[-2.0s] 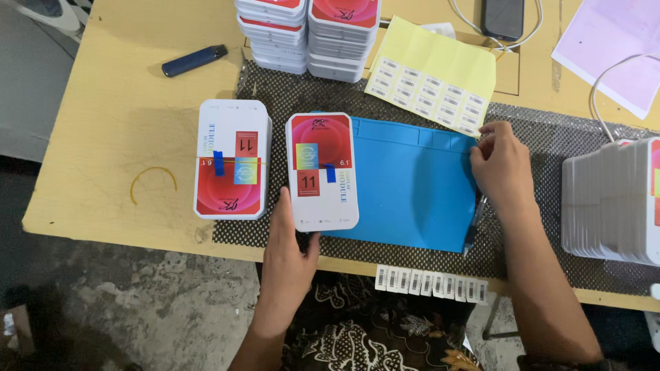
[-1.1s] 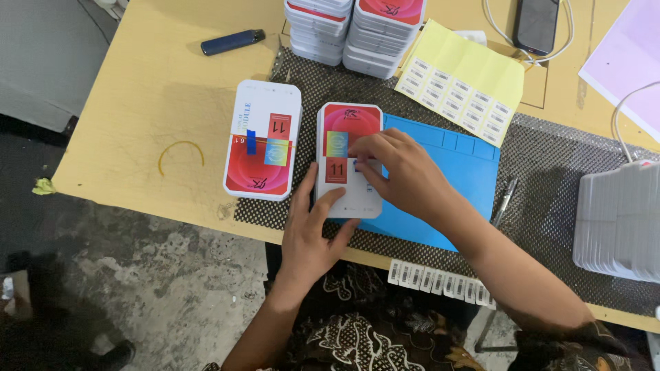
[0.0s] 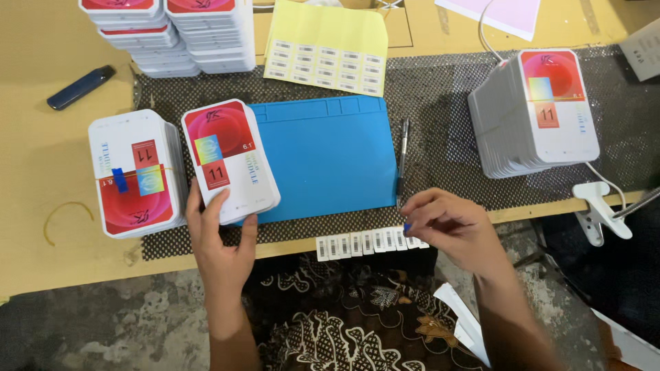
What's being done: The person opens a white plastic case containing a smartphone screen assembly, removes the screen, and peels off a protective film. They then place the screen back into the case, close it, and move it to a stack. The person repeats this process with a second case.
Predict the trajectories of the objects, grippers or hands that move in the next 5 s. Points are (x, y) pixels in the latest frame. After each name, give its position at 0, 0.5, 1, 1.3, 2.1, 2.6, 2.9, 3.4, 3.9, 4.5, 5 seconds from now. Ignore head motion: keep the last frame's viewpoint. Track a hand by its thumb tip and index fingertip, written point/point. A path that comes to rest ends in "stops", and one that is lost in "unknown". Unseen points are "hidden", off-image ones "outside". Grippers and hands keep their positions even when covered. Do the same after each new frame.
small piece of blue tape: (407, 227) (380, 269) (425, 257) (450, 249) hidden hidden hidden hidden hidden hidden hidden
right hand: (405, 233)/(408, 230) (382, 274)/(379, 264) (418, 254)/(419, 250) (439, 257)/(449, 247) (491, 260)/(481, 254) (490, 289)/(492, 281) (498, 296)/(490, 280) (500, 289)/(488, 284) (506, 280)/(485, 277) (494, 292)/(479, 284) (482, 276)/(477, 275)

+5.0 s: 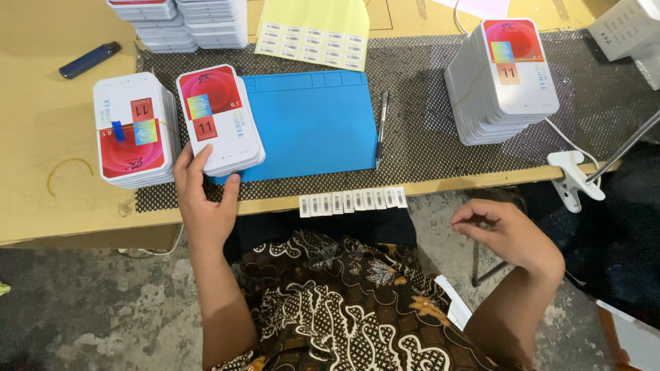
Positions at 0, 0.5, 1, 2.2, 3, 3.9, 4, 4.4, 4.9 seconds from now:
white plastic screen case: (219, 120) (219, 120) (222, 127) (219, 127) (215, 126) (336, 129) (332, 126) (328, 130) (329, 137)
case lid with red label and foam lining: (219, 120) (219, 120) (222, 127) (220, 127) (215, 127) (337, 129) (333, 126) (329, 130) (330, 134)
left hand: (232, 175)/(209, 148) (232, 175)/(210, 149) (227, 173)/(221, 164) (221, 175)/(219, 170) (212, 172)/(210, 168) (320, 175)/(326, 162) (324, 173)/(326, 157) (320, 174)/(326, 166) (320, 179)/(320, 153)
right hand: (456, 229)/(452, 228) (443, 220)/(443, 220) (407, 213)/(407, 208) (375, 170)/(368, 155) (375, 167)/(369, 165) (344, 191)/(364, 128) (347, 186)/(354, 134) (355, 176)/(344, 142) (301, 108)/(311, 88)

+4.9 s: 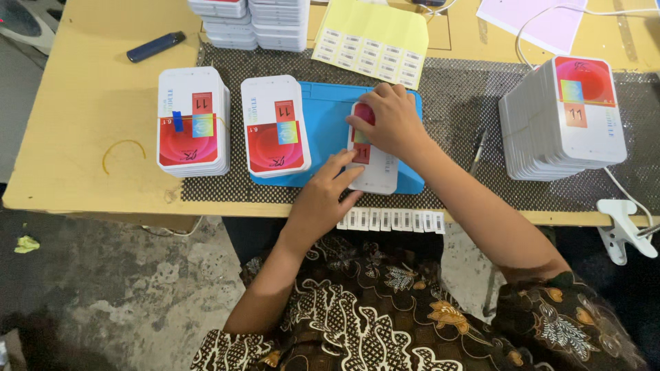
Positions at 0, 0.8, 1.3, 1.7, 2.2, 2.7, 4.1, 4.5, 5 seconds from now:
case lid with red label and foam lining: (374, 149) (378, 139) (410, 132) (418, 153) (421, 148) (413, 153) stops
left hand: (360, 194)/(365, 169) (363, 193)/(367, 156) (361, 194)/(360, 153) (360, 195)/(361, 152) (350, 190)/(360, 150) (355, 193)/(361, 153) (356, 189)/(357, 155) (355, 189)/(350, 148) (359, 191)/(347, 144)
right hand: (350, 121)/(362, 102) (357, 108)/(365, 100) (421, 96)/(399, 79) (432, 141)/(433, 101) (432, 119)/(437, 99) (423, 128)/(421, 112) (386, 97)/(399, 119) (380, 109)/(391, 105) (388, 111)/(389, 107)

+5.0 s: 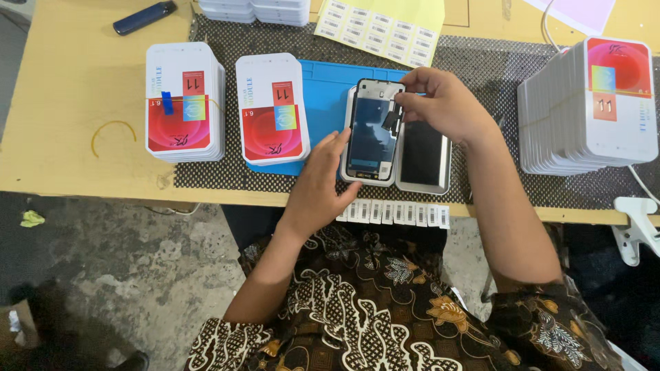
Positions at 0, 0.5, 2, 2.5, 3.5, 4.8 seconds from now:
smartphone screen assembly: (374, 130) (374, 131) (413, 201) (409, 215) (418, 232) (423, 208)
left hand: (360, 182)/(349, 132) (364, 187)/(357, 137) (386, 201)/(397, 159) (384, 232)/(390, 182) (390, 247)/(400, 201) (382, 218)/(377, 176)
right hand: (396, 96)/(397, 92) (398, 97)/(400, 98) (413, 223)/(419, 190) (398, 237)/(411, 202) (407, 260)/(425, 215) (405, 234)/(433, 185)

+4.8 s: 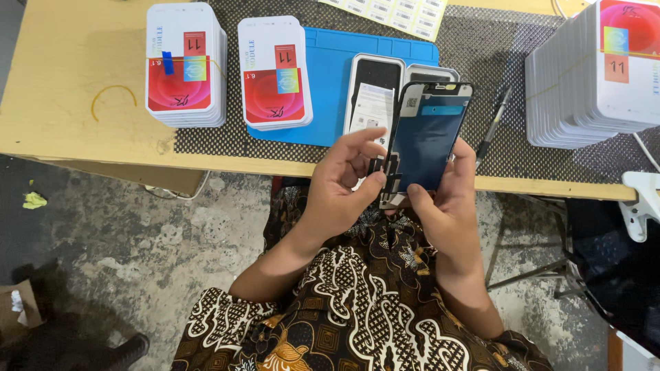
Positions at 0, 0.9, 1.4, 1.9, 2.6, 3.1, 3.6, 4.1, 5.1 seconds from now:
smartphone screen assembly: (424, 144) (425, 148) (426, 147) (414, 142) (418, 139) (417, 143) (418, 145) (415, 132) (394, 116)
left hand: (382, 174)/(377, 130) (379, 180)/(386, 138) (379, 182)/(386, 145) (368, 172)/(375, 140) (371, 172)/(373, 136) (385, 173)/(385, 141) (385, 174)/(384, 143) (390, 184)/(389, 144) (378, 181)/(367, 122)
right hand: (405, 188)/(435, 137) (402, 176)/(437, 141) (386, 194)/(440, 142) (389, 172)/(426, 135) (395, 167)/(428, 136) (406, 169)/(432, 137) (394, 172)/(433, 141) (395, 160)/(427, 130) (388, 180)/(418, 106)

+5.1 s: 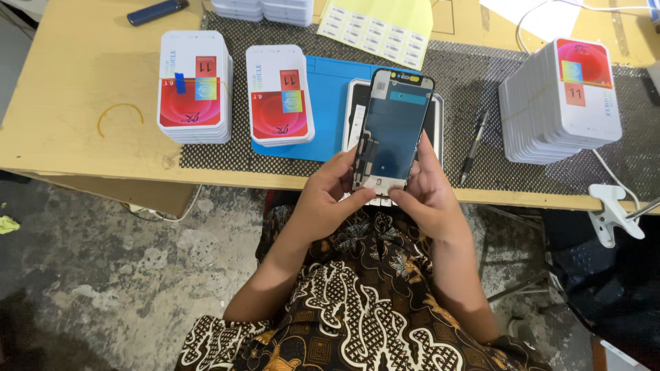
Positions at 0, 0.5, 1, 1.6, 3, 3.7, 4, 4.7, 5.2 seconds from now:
smartphone screen assembly: (393, 133) (394, 143) (397, 148) (400, 150) (381, 166) (380, 173) (381, 176) (384, 187) (382, 189)
left hand: (380, 191)/(370, 138) (365, 201)/(370, 155) (365, 202)/(374, 161) (364, 195)/(374, 167) (356, 186)/(364, 170) (353, 185)/(363, 183) (353, 183)/(364, 183) (362, 189)/(376, 170) (357, 182)/(372, 174)
right hand: (388, 191)/(414, 125) (400, 205)/(414, 136) (410, 205)/(418, 141) (413, 205)/(416, 146) (404, 199)/(399, 158) (406, 201)/(396, 168) (410, 196)/(401, 170) (412, 186)/(404, 187) (406, 189)/(398, 190)

